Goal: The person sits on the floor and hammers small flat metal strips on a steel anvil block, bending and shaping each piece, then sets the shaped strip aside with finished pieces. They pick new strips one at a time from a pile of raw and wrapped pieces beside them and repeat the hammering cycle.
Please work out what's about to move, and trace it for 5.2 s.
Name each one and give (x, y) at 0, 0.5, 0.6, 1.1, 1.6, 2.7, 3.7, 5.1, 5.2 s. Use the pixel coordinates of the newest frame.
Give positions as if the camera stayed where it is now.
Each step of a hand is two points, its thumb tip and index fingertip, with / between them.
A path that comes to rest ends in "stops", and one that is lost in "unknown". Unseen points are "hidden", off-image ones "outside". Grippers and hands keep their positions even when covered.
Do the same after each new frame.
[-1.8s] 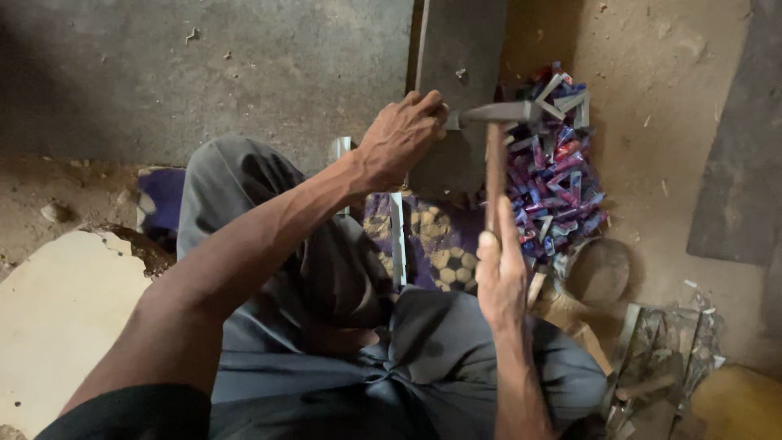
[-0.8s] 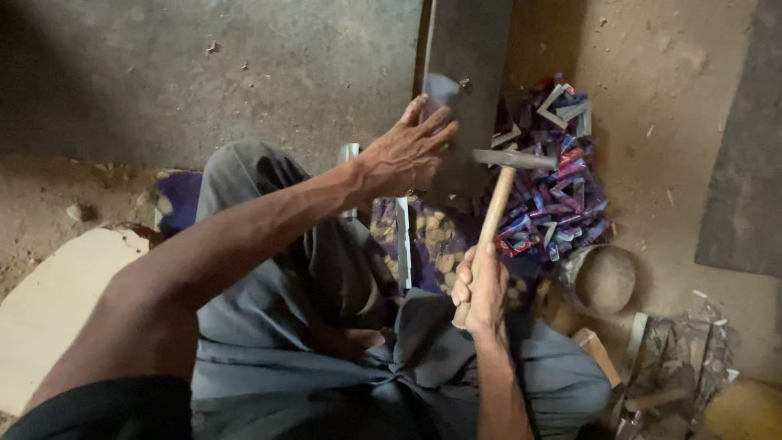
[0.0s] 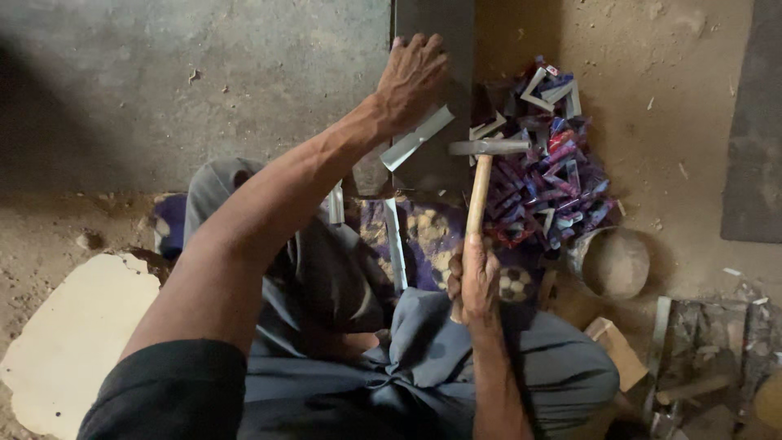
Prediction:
wooden-handled hammer: (478, 204) (473, 205) (474, 204) (474, 203) (525, 210) (468, 179) (470, 183) (450, 210) (450, 210)
notched metal strip: (417, 138) (417, 138) (417, 138) (417, 138) (415, 160) (401, 137) (404, 140) (270, 101) (270, 101)
left hand: (441, 82)/(442, 66) (420, 110)/(415, 98) (419, 117)/(410, 109) (408, 121)/(410, 102) (410, 180)/(422, 154) (390, 160)/(405, 136) (388, 170)/(403, 145) (343, 209)/(350, 198) (347, 212)/(353, 199)
right hand: (478, 238)/(461, 256) (472, 237)/(456, 253) (472, 237)/(456, 253) (477, 238)/(459, 251) (487, 245)/(494, 236) (464, 236)/(482, 200) (460, 227)/(482, 188) (472, 186)/(483, 174) (478, 153)/(489, 137)

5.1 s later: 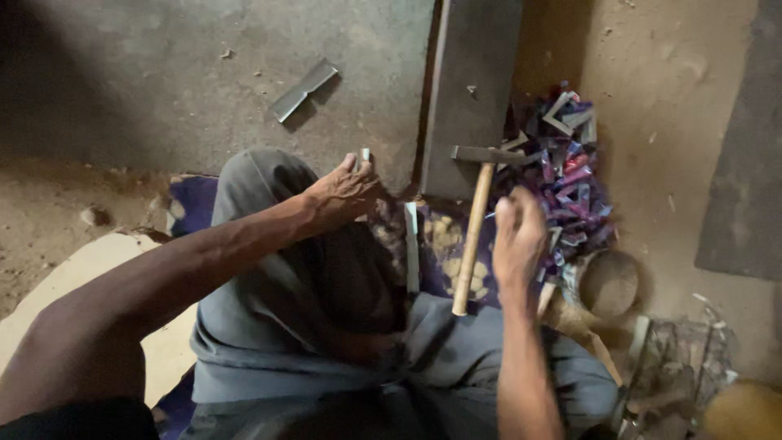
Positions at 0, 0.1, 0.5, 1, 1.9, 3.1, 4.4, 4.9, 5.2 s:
wooden-handled hammer: (475, 220) (475, 220) (475, 220) (475, 220) (481, 219) (497, 189) (503, 197) (522, 223) (526, 219)
notched metal strip: (363, 181) (365, 182) (386, 172) (381, 153) (444, 136) (443, 137) (441, 138) (447, 163) (449, 163)
left hand: (362, 207)/(369, 197) (365, 209)/(371, 198) (396, 183)/(389, 174) (392, 165)/(407, 153) (433, 154)/(450, 140) (422, 168)/(445, 147) (417, 167)/(443, 141) (441, 156)/(453, 146) (472, 95)/(475, 74)
right hand: (501, 201)/(510, 191) (509, 170)/(520, 156) (481, 92)/(479, 80) (480, 99)/(484, 94) (459, 265)/(485, 243) (492, 248)/(510, 217) (507, 229)/(495, 239) (516, 253)/(492, 262) (517, 253)/(492, 259)

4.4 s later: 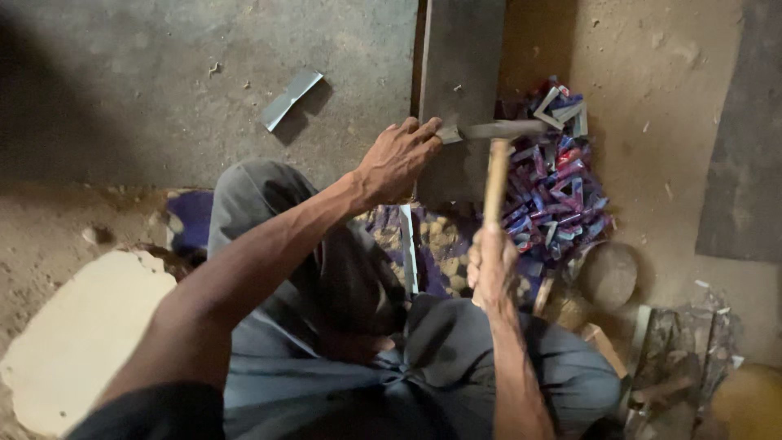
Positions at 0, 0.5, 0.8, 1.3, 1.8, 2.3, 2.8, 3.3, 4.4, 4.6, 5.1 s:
wooden-handled hammer: (495, 196) (516, 219) (520, 215) (522, 214) (517, 207) (511, 205) (510, 202) (539, 210) (500, 174) (485, 175) (493, 166)
notched metal strip: (430, 141) (437, 165) (439, 164) (439, 164) (439, 164) (439, 164) (439, 162) (428, 129) stops
left hand: (409, 170)/(434, 142) (432, 157)/(443, 147) (460, 95)/(462, 74) (455, 53)/(450, 49) (451, 82)/(447, 77) (452, 117)/(453, 108) (430, 188)/(448, 161) (426, 144)/(439, 126) (421, 147)/(438, 131) stops
right hand: (501, 227)/(489, 237) (512, 250)/(488, 259) (512, 249)/(489, 256) (513, 249)/(487, 254) (507, 243)/(481, 251) (501, 239)/(478, 247) (501, 238)/(476, 247) (519, 249)/(520, 250) (491, 224)/(509, 192) (485, 224)/(501, 191) (490, 219)/(509, 187)

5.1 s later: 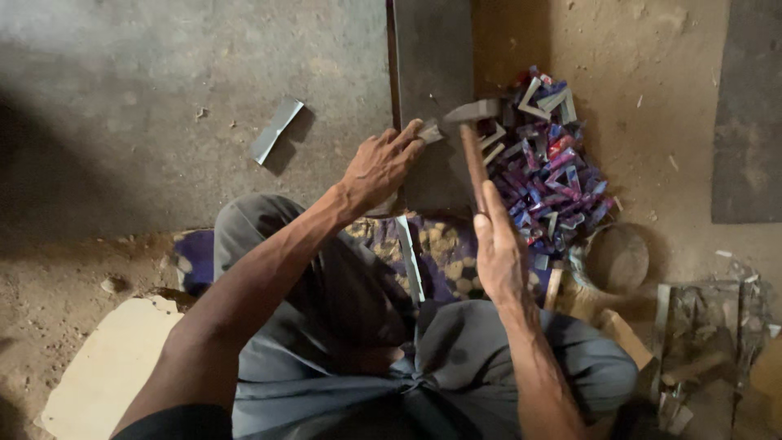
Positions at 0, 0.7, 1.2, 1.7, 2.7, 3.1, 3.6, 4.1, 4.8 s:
wooden-handled hammer: (477, 171) (483, 183) (470, 224) (468, 233) (468, 233) (476, 225) (488, 209) stops
notched metal strip: (413, 143) (410, 143) (324, 175) stops
notched metal strip: (409, 258) (409, 258) (412, 258) (406, 235) (391, 176) (416, 155) stops
left hand: (405, 163)/(420, 142) (407, 161)/(420, 141) (405, 270)/(421, 253) (405, 268)/(408, 256) (403, 182)/(399, 161) (424, 162)/(421, 140) (421, 161)/(420, 144) (412, 173)/(422, 155) (408, 172)/(419, 152)
right hand: (481, 222)/(495, 189) (491, 208)/(479, 220) (470, 232)/(467, 240) (435, 100)/(440, 83) (484, 174)/(497, 159) (464, 271)/(470, 261) (495, 263)/(481, 268) (488, 258)/(487, 261) (492, 256)/(498, 261)

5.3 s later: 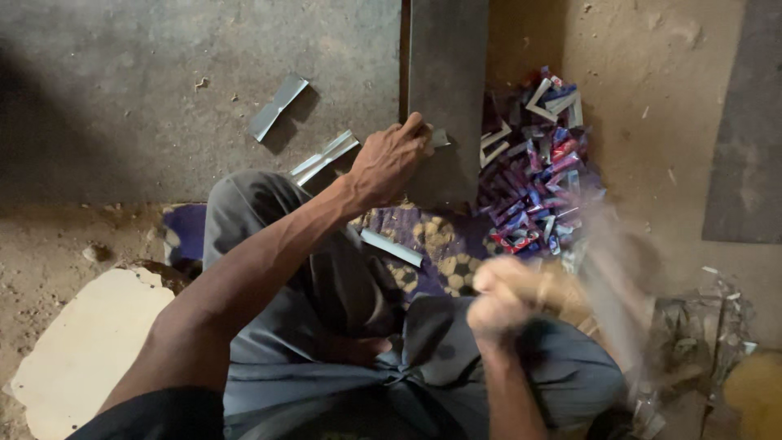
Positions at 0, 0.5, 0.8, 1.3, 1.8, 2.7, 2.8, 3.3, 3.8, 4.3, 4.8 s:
wooden-handled hammer: (568, 293) (460, 244) (460, 248) (460, 248) (460, 248) (460, 248) (460, 248) (487, 234) (497, 191) (487, 199) (481, 185)
notched metal strip: (419, 144) (414, 118) (431, 126) (415, 140) (408, 145) (413, 137) stops
left hand: (405, 170)/(421, 143) (397, 154)/(416, 144) (418, 142)/(423, 129) (407, 158)/(420, 142) (406, 160)/(416, 149) (410, 160)/(421, 141) (414, 161)/(426, 146) (418, 152)/(427, 141) (410, 162)/(420, 149) (401, 173)/(422, 145) (402, 174)/(425, 143)
right hand: (507, 289)/(499, 275) (463, 272)/(452, 283) (593, 257)/(604, 247) (577, 252)/(581, 255) (607, 250)/(603, 245) (468, 146)/(472, 123) (483, 172)/(495, 147) (473, 285)/(481, 264) (491, 259)/(507, 221) (484, 252)/(502, 218) (490, 241)/(502, 205)

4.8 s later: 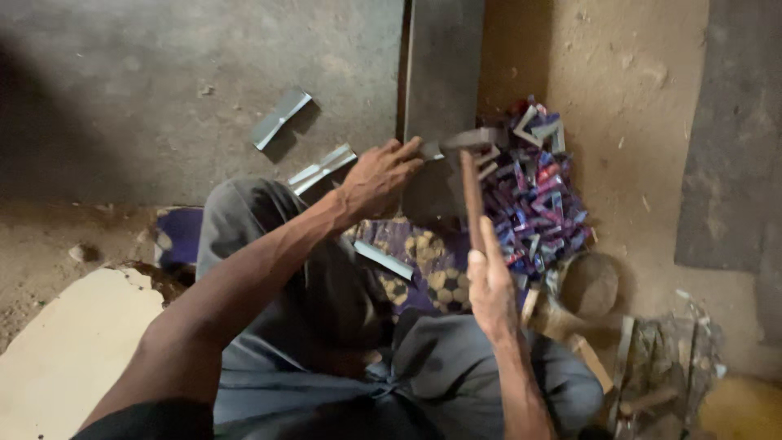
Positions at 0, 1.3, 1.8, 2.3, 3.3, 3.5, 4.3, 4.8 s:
wooden-handled hammer: (473, 202) (453, 241) (453, 241) (453, 241) (453, 241) (453, 241) (455, 234) (494, 253)
notched metal strip: (413, 156) (291, 124) stops
notched metal strip: (384, 260) (384, 260) (395, 256) (393, 247) (384, 217) (381, 214) (405, 200) (405, 195)
left hand: (397, 189)/(420, 160) (362, 237)/(369, 221) (391, 272)/(396, 257) (384, 265)/(394, 249) (382, 238)/(397, 214) (381, 231)/(391, 209) (399, 215)/(417, 195) (400, 213)/(414, 197)
right hand: (479, 255)/(492, 222) (489, 255)/(491, 257) (555, 275)/(556, 268) (566, 272)/(568, 267) (451, 187)/(453, 185) (426, 194)/(428, 188) (441, 257)/(452, 263) (487, 288)/(475, 282)

